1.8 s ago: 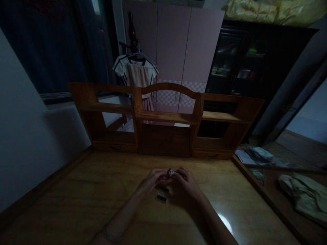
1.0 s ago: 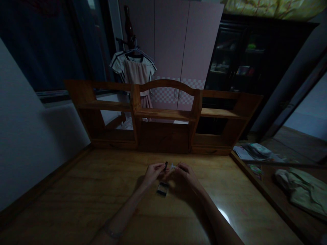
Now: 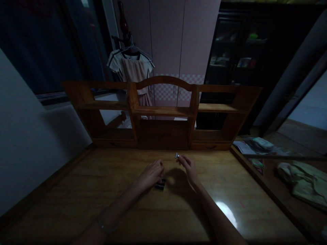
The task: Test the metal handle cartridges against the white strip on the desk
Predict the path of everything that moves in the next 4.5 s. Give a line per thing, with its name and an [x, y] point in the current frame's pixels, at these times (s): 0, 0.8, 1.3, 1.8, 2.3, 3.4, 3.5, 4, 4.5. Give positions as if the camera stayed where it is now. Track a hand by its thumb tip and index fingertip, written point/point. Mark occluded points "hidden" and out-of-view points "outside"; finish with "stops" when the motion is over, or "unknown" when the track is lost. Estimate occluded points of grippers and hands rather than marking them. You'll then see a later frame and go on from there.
white toothbrush with dark bristles: hidden [157, 173] [163, 151] [162, 149] [164, 153] [165, 151] [168, 152] [166, 154] [164, 152]
left hand: [161, 178]/[163, 175] [150, 182]/[147, 183] [156, 158]/[159, 155] [154, 162]/[158, 152] [159, 165]/[161, 155] stops
right hand: [182, 157]/[178, 163] [182, 162]/[180, 157] [180, 160]/[178, 155] [180, 160]/[179, 158] [181, 162]/[180, 160] [179, 160]/[180, 163] [178, 160]/[179, 164] [180, 161]/[181, 165] [180, 162]/[181, 167]

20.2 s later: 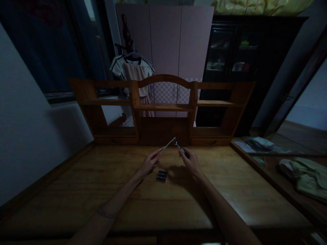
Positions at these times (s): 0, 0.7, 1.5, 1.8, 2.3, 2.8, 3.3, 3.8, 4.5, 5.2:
right hand: [180, 151]/[180, 156] [180, 151]/[180, 156] [180, 151]/[180, 156] [180, 151]/[180, 157] [183, 150]/[181, 149] [181, 152]/[178, 149] [181, 151]/[181, 150] [183, 149]/[183, 148] [183, 150]/[183, 149] [182, 150]/[181, 150]

